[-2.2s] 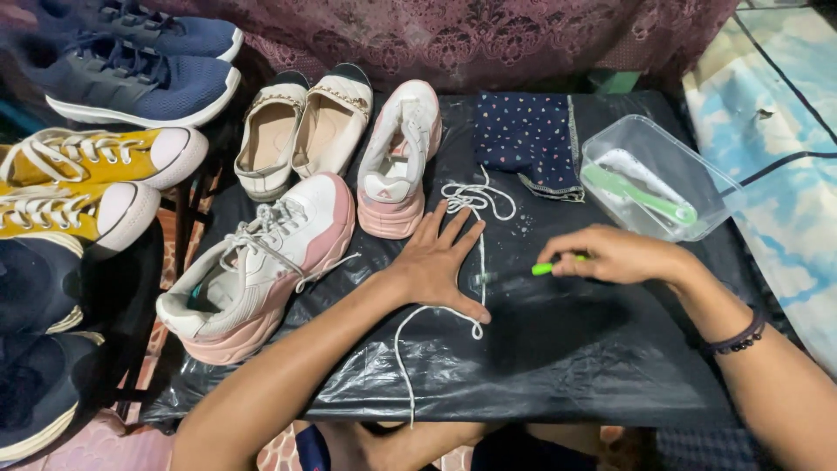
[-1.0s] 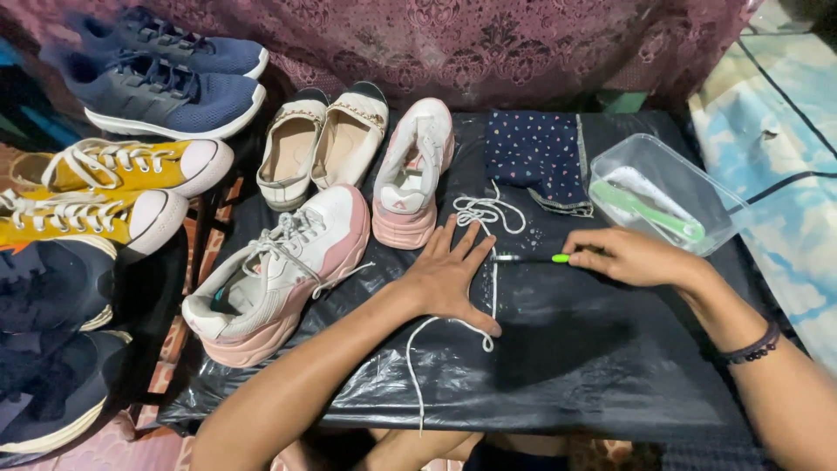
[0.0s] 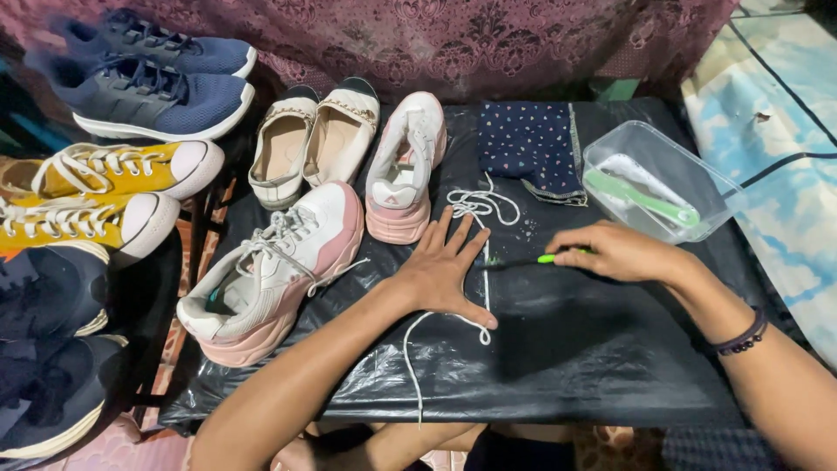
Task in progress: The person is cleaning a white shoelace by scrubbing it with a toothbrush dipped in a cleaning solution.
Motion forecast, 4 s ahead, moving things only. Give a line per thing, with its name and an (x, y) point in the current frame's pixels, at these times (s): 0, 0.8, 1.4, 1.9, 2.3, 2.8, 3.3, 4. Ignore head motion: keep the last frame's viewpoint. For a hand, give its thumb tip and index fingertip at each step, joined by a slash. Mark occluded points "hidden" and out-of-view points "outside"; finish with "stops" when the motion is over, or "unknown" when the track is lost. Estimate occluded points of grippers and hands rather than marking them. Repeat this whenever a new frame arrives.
black and green toothbrush: (544, 259) (539, 268) (546, 270) (548, 265) (540, 282) (541, 297) (541, 295) (538, 242)
left hand: (499, 331)/(484, 233) (498, 317)/(499, 251) (496, 331)/(487, 241) (498, 341)/(487, 241) (496, 337)/(485, 239) (491, 336)/(488, 236) (489, 335)/(488, 235) (495, 311)/(488, 253)
right hand: (553, 260)/(543, 263) (550, 268)/(536, 271) (555, 268)/(540, 272) (559, 264)/(542, 265) (554, 285)/(534, 284) (556, 296)/(535, 298) (554, 294)/(540, 298) (549, 241)/(532, 241)

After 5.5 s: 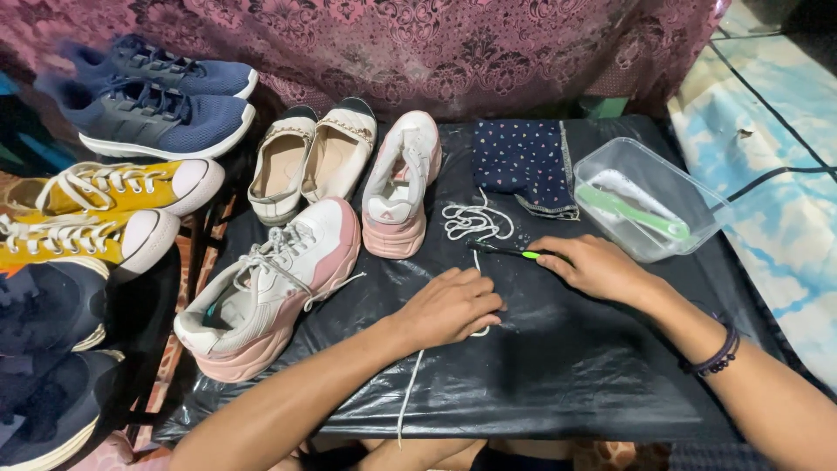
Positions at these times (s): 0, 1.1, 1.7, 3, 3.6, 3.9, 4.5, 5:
black and green toothbrush: (530, 255) (539, 269) (536, 280) (544, 290) (540, 300) (539, 269) (543, 311) (546, 311)
white shoelace: (477, 268) (483, 282) stops
left hand: (501, 321)/(492, 310) (498, 339)/(479, 253) (497, 345)/(478, 254) (498, 351)/(476, 254) (496, 356)/(477, 256) (497, 354)/(477, 256) (496, 358)/(477, 255) (493, 361)/(478, 255)
right hand: (541, 250)/(525, 250) (551, 267)/(547, 275) (547, 282)/(535, 280) (551, 297)/(539, 290) (550, 296)/(538, 293) (550, 276)/(543, 275) (553, 314)/(539, 314) (554, 316)/(549, 314)

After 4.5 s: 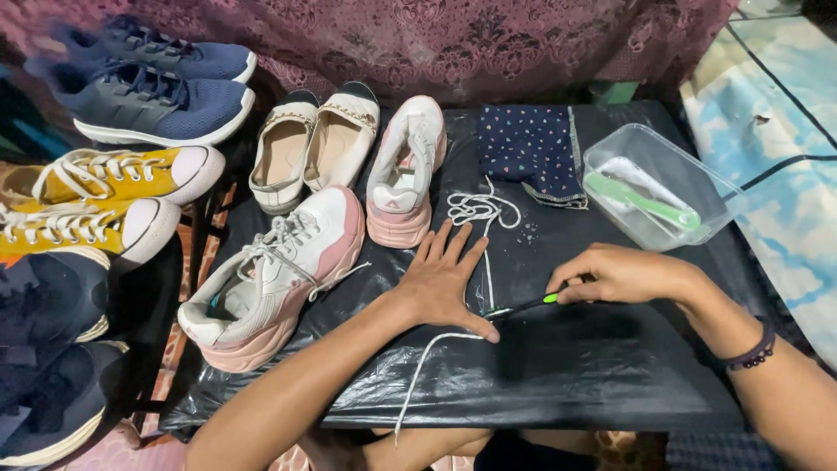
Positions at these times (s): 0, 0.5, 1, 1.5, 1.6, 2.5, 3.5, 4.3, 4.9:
black and green toothbrush: (549, 298) (552, 298) (641, 172) (660, 184) (663, 183) (672, 155) (726, 164) (731, 162) (732, 171)
left hand: (502, 345)/(483, 242) (500, 348)/(483, 241) (493, 345)/(487, 239) (501, 300)/(476, 224) (498, 283)/(474, 223) stops
right hand: (560, 301)/(545, 301) (561, 303)/(556, 302) (659, 184)/(646, 177) (697, 189)/(675, 185) (690, 190)/(680, 183) (680, 150)/(686, 149) (769, 102)/(743, 147) (771, 106)/(753, 140) (762, 108)/(742, 156)

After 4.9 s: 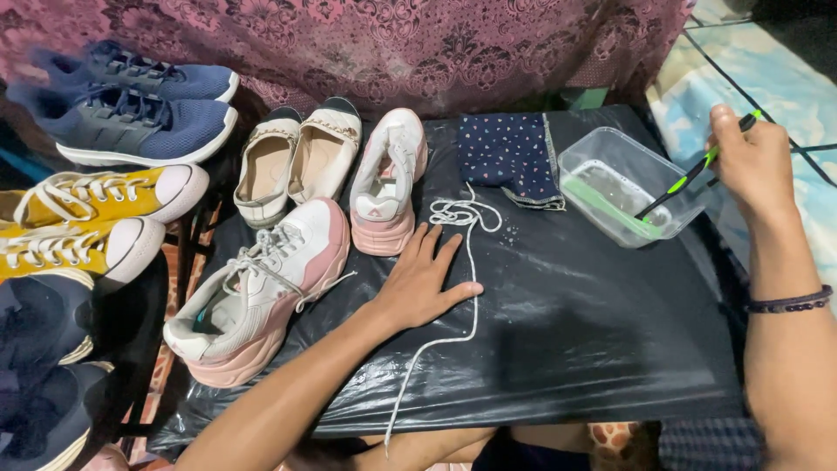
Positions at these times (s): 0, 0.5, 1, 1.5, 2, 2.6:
black and green toothbrush: (697, 169) (668, 166) (647, 203) (644, 210) (663, 209) (680, 201)
pale green cleaning brush: (613, 209) (613, 209) (613, 209) (610, 207) (628, 217) (646, 222)
right hand: (719, 109)/(706, 154) (679, 123)/(685, 153) (630, 217)/(617, 217) (644, 224)/(630, 224) (659, 221)/(651, 229) (650, 211)/(657, 229)

